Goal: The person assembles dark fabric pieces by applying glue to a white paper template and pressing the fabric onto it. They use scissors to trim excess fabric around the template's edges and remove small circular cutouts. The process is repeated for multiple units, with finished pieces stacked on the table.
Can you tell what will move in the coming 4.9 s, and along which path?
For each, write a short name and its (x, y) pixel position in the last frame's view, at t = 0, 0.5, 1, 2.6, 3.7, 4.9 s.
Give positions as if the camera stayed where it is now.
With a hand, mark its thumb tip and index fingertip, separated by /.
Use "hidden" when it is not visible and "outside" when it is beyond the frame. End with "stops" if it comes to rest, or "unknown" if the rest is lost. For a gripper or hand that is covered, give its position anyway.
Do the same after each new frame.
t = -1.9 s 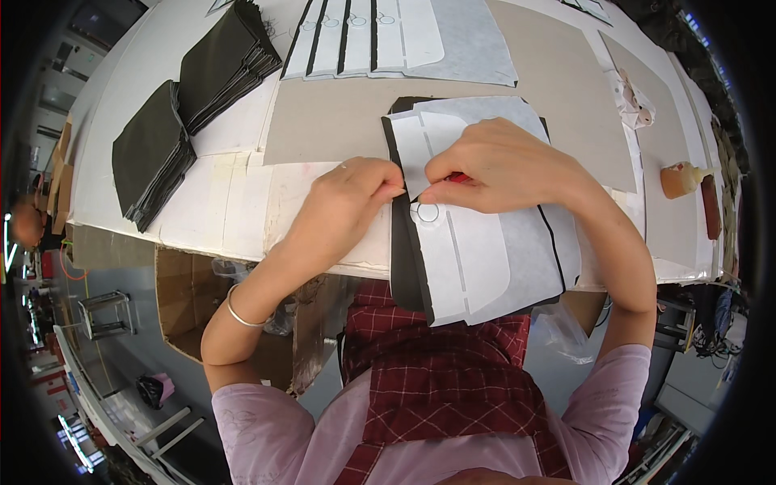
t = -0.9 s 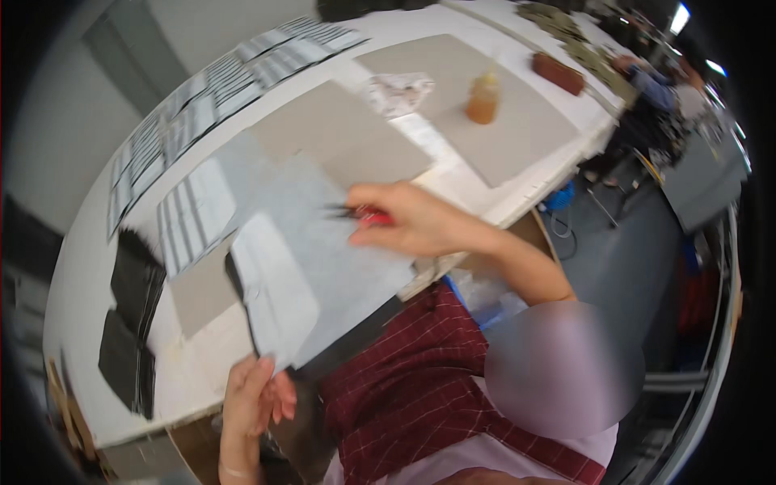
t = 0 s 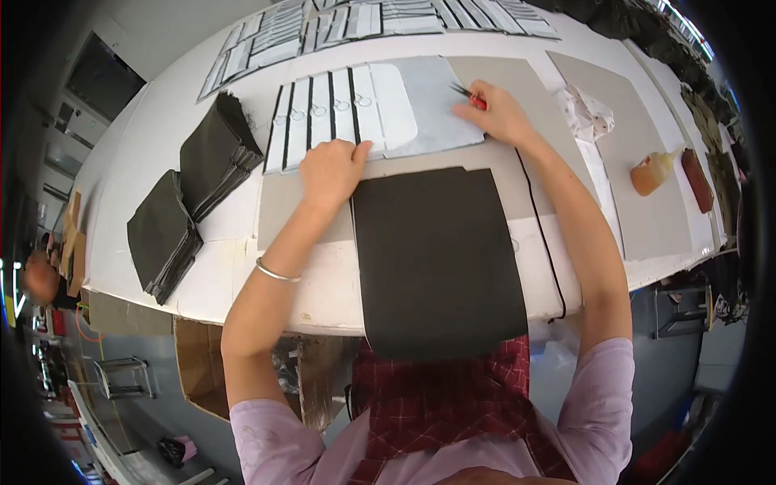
red-handled thread snips: (472, 97) (568, 218) (535, 246) (530, 249) (522, 249) (504, 350)
left hand: (367, 143)/(345, 167) (496, 246)/(495, 234) (504, 242)/(494, 238) (496, 233)/(487, 233) (489, 227)/(480, 232) (492, 263)/(453, 273)
right hand: (459, 110)/(475, 103) (559, 229)/(567, 215) (534, 257)/(546, 248) (527, 254)/(540, 250) (514, 260)/(526, 253) (485, 351)/(494, 301)

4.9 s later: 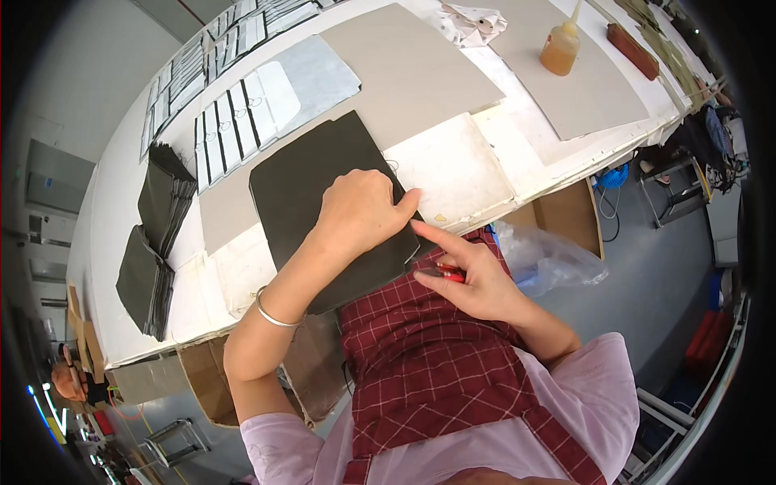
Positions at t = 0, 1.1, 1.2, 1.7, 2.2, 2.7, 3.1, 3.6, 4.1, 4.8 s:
red-handled thread snips: (444, 273) (515, 183) (484, 206) (356, 294) (358, 288) (356, 281) (357, 280) (355, 283) stops
dark fabric panel with white backing: (336, 209) (356, 214) stops
left hand: (406, 193)/(369, 215) (297, 289)/(309, 302) (275, 287)/(284, 291) (298, 243)/(294, 238) (307, 255)/(295, 244) (263, 231)/(255, 225) (299, 249)/(295, 242) stops
right hand: (423, 279)/(413, 226) (474, 176)/(496, 183) (450, 210)/(462, 206) (367, 289)/(359, 272) (367, 285)/(363, 269) (360, 279)/(364, 265) stops

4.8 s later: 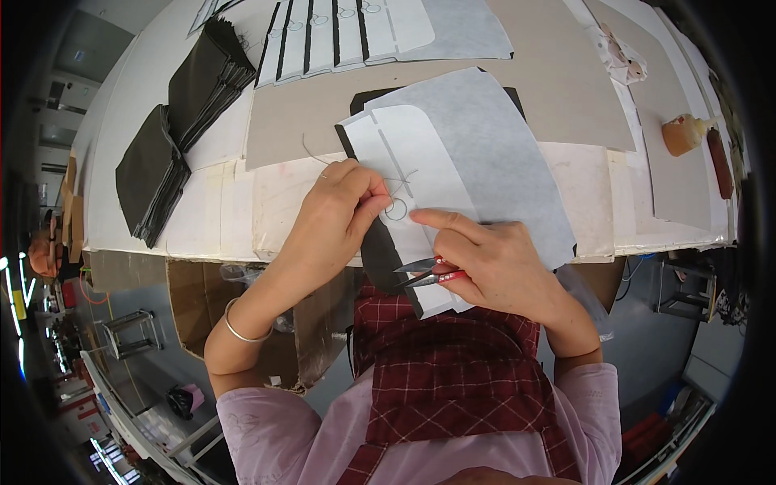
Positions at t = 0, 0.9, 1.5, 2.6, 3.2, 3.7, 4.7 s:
red-handled thread snips: (432, 272) (437, 272) (462, 219) (410, 176) (560, 145) (599, 128) (533, 8)
dark fabric panel with white backing: (456, 189) (457, 188) (454, 188) (456, 197) (466, 187) (535, 135) (463, 19)
left hand: (381, 196)/(374, 189) (349, 190)/(342, 174) (368, 200)/(363, 192) (374, 191)/(367, 185) (298, 304)/(296, 286) (540, 102)/(541, 163) (350, 94)/(335, 94)
right hand: (436, 271)/(452, 258) (440, 271)/(454, 260) (449, 250)/(476, 224) (404, 189)/(451, 180) (537, 171)/(568, 158) (570, 136)/(594, 147) (513, 18)/(541, 25)

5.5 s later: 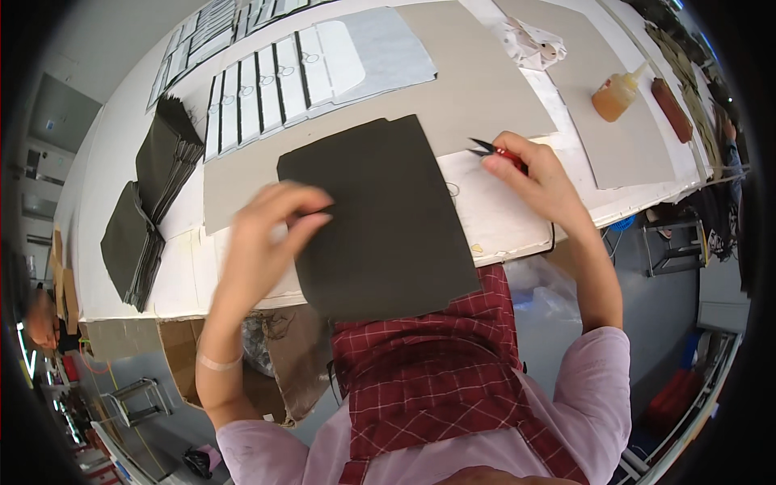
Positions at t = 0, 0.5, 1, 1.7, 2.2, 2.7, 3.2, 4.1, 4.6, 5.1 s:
red-handled thread snips: (498, 153) (513, 178) (464, 198) (495, 292) (479, 281) (473, 265) (589, 243) (362, 286) stops
dark fabric panel with white backing: (378, 218) (378, 218) (378, 218) (383, 223) (372, 217) (285, 133) (382, 214) (377, 216) stops
dark fabric panel with white backing: hidden hidden hidden hidden hidden (419, 229) (318, 288) stops
left hand: (315, 219)/(314, 205) (445, 196)/(438, 190) (439, 186)/(432, 190) (458, 180)/(448, 180) (456, 242)/(412, 270) (231, 112)/(264, 91) (295, 266)/(293, 269) (299, 241)/(293, 233) (268, 211)/(264, 201) (305, 234)/(303, 228)
right hand: (490, 159)/(504, 164) (499, 190)/(512, 187) (460, 207)/(482, 202) (471, 294)/(483, 287) (432, 283)/(467, 292) (445, 255)/(462, 284) (565, 230)/(546, 234) (372, 267)/(338, 247) stops

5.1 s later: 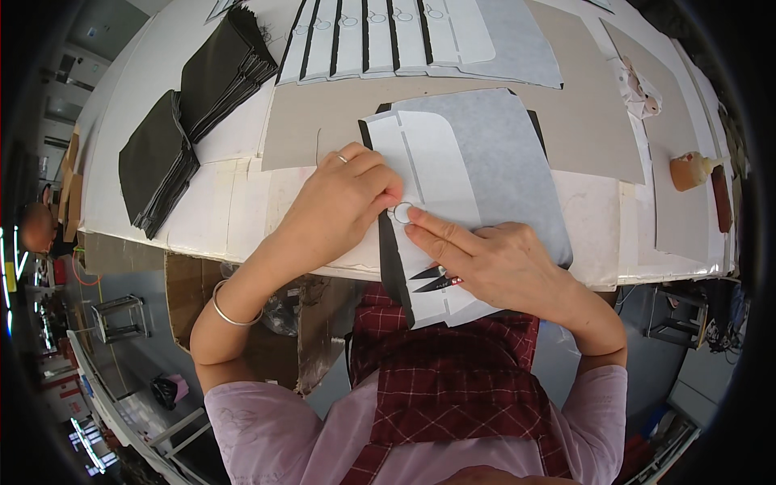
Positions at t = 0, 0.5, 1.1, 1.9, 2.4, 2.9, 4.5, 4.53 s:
red-handled thread snips: (438, 279) (440, 279) (439, 279) (442, 280) (461, 209) (423, 175) (625, 178) (634, 159)
dark fabric panel with white backing: (466, 202) (466, 203) (466, 203) (465, 202) (462, 202) (464, 211) (637, 81) (640, 61)
left hand: (387, 201)/(387, 194) (391, 201)/(387, 195) (393, 197)/(386, 189) (365, 208)/(357, 194) (373, 194)/(372, 184) (380, 194)/(372, 186) unknown
right hand: (454, 258)/(426, 232) (455, 256)/(427, 231) (454, 256)/(427, 233) (454, 261)/(428, 234) (449, 237)/(470, 208) (408, 193)/(450, 181) (624, 136)/(596, 136) (628, 109)/(604, 108)

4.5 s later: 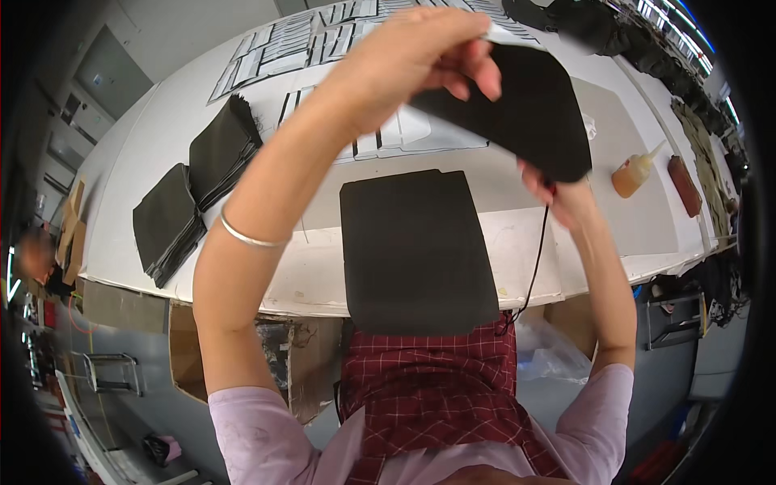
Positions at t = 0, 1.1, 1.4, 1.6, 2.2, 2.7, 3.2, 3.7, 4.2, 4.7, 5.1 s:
red-handled thread snips: (546, 182) (537, 207) (528, 246) (518, 243) (486, 242) (505, 335) (635, 176) (418, 343) (414, 316) (408, 321) (406, 323)
dark fabric panel with white backing: (515, 103) (442, 113) stops
dark fabric panel with white backing: (418, 251) (418, 251) (418, 251) (418, 251) (418, 251) (414, 260) (541, 173) (436, 256) (434, 255) stops
left hand: (478, 25)/(457, 75) (464, 246)/(462, 234) (467, 237)/(459, 228) (469, 242)/(465, 237) (464, 236)/(458, 234) (462, 206)/(456, 214) (216, 272)/(213, 278) (266, 291)/(258, 287) (370, 233)/(367, 236) (371, 259)/(371, 251) (357, 264)/(356, 257)
right hand: (529, 144)/(513, 150) (529, 213)/(534, 207) (519, 252)/(526, 244) (510, 252)/(523, 246) (484, 249)/(502, 246) (485, 349)/(504, 327) (582, 161)/(582, 143) (422, 335)/(432, 323) (420, 305)/(435, 298) (420, 306)/(432, 304) (416, 308)/(428, 305)

